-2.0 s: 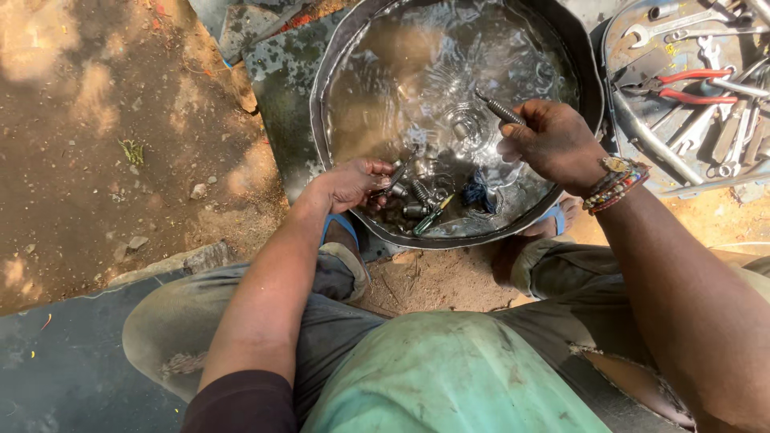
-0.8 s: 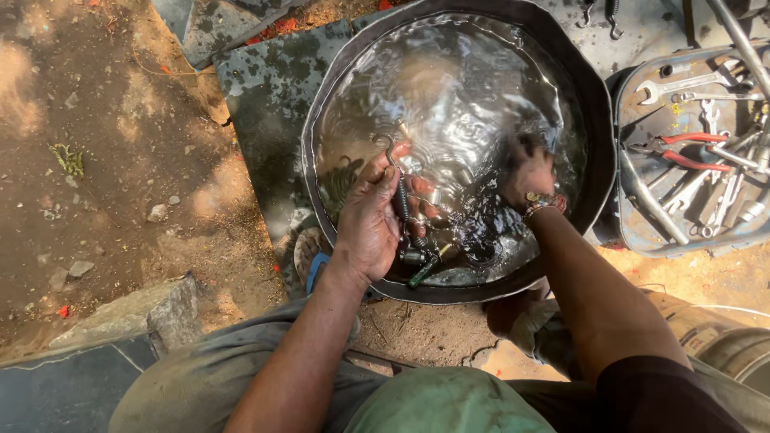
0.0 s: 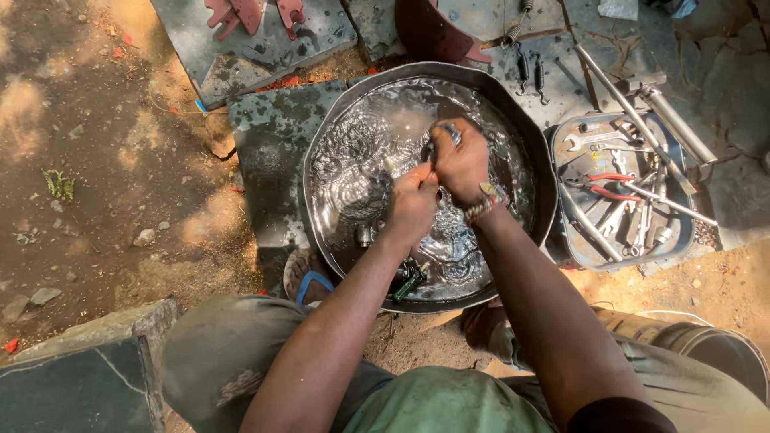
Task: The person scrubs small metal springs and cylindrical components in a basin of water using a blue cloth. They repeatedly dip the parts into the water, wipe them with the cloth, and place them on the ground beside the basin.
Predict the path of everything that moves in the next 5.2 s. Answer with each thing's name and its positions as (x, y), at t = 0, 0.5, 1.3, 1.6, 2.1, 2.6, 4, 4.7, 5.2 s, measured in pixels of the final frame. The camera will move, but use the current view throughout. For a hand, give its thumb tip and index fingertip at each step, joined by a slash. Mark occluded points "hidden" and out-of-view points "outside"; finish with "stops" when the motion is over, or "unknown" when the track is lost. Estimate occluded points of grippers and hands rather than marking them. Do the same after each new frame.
metal coil spring with hooked ends: (430, 166) (433, 166) (429, 177) (430, 165) (446, 164) hidden (441, 196) (468, 173) (446, 160)
blue cloth: (448, 136) (447, 148) (442, 132) (440, 147) (457, 156) (467, 151) (526, 139) (478, 157) (443, 163)
left hand: (436, 179)/(443, 168) (439, 179)/(448, 165) (438, 177)/(433, 158) (430, 176)/(434, 162) (449, 161)/(451, 161) (438, 156)/(443, 171) (455, 168)/(458, 190) (464, 168)/(471, 185) (426, 137)/(449, 131)
right hand: (437, 130)/(436, 131) (433, 140)/(440, 140) (462, 104)/(450, 122) (432, 148)/(433, 156) (453, 134)/(446, 141) (493, 121)/(470, 128) (528, 130)/(515, 123) (475, 157)/(473, 156) (437, 182)/(438, 156)

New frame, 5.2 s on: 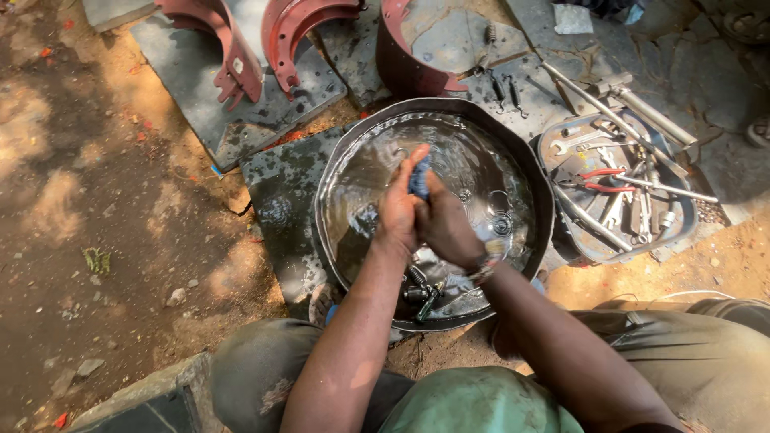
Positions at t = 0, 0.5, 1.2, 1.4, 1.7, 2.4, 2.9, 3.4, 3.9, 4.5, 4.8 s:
metal coil spring with hooked ends: (423, 178) (403, 171) (407, 160) (409, 157) (409, 165) (410, 183) (398, 187) (403, 196) (412, 192) (373, 213) (358, 213)
blue cloth: (419, 179) (420, 174) (399, 183) (420, 170) (441, 168) (440, 199) (437, 207) (454, 201) (435, 202) (462, 232) (463, 219)
left hand: (401, 160)/(421, 152) (398, 156)/(411, 161) (383, 144)/(404, 144) (404, 153)/(424, 155) (414, 158)/(426, 159) (389, 154)/(398, 164) (373, 149)/(383, 163) (363, 142)/(381, 160) (387, 160)/(405, 175) (381, 216)/(376, 206) (342, 208)/(346, 205)
right hand: (417, 198)/(414, 175) (411, 193)/(410, 210) (407, 196)/(406, 200) (412, 180)/(412, 177) (429, 172)/(422, 193) (424, 203)/(434, 211) (415, 225)/(429, 230) (439, 196)/(427, 208) (427, 201)/(422, 211) (453, 232)/(462, 223) (456, 224)/(458, 214)

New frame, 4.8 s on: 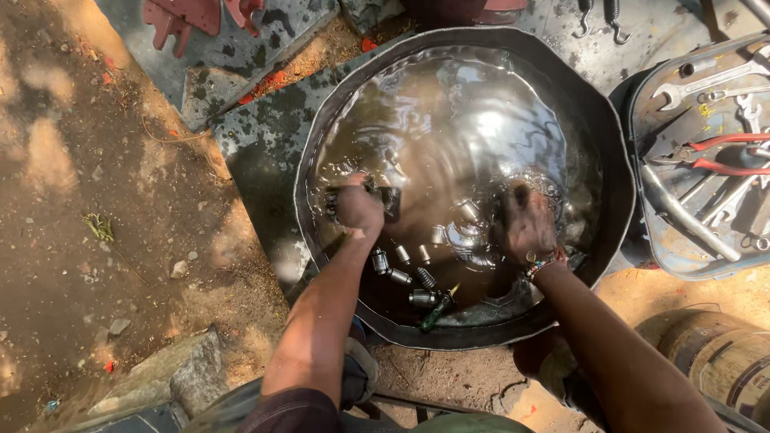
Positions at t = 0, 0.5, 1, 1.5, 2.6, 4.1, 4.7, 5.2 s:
metal coil spring with hooked ends: (375, 192) (378, 195) (364, 203) (363, 239) (232, 253) (237, 229) (269, 206) (295, 212)
blue cloth: (515, 207) (521, 209) (513, 218) hidden (466, 254) (504, 247) (493, 268) hidden
left hand: (354, 188)/(360, 183) (368, 197)/(361, 188) (378, 207)/(361, 198) (363, 242)/(371, 227) (215, 255)/(232, 261) (235, 257)/(235, 264) (269, 232)/(279, 243) (296, 247)/(305, 254)
right hand: (505, 214)/(510, 195) (497, 217)/(519, 188) (497, 232)/(511, 207) (383, 216)/(367, 190) (443, 296)/(454, 286) (511, 264)/(516, 247) (509, 255)/(503, 249) (411, 217)/(407, 216)

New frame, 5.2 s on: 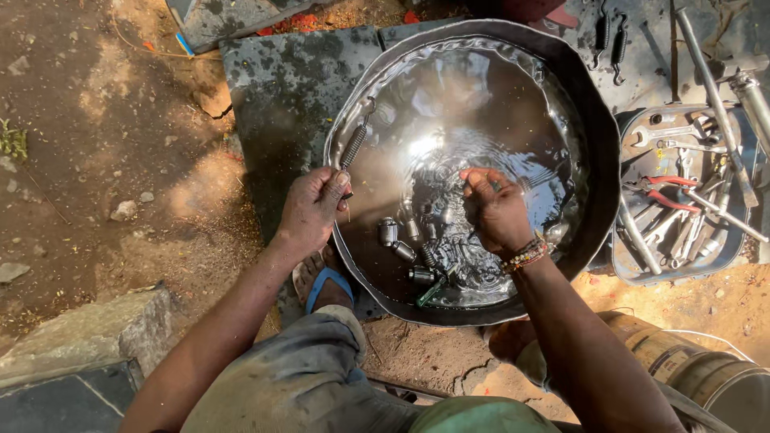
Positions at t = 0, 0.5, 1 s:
metal coil spring with hooked ends: (354, 144) (371, 171) (513, 208)
left hand: (349, 181)/(351, 192) (356, 196)/(360, 205) (351, 193)/(367, 153)
right hand: (474, 175)/(466, 174) (413, 184)/(401, 190) (491, 204)/(491, 210)

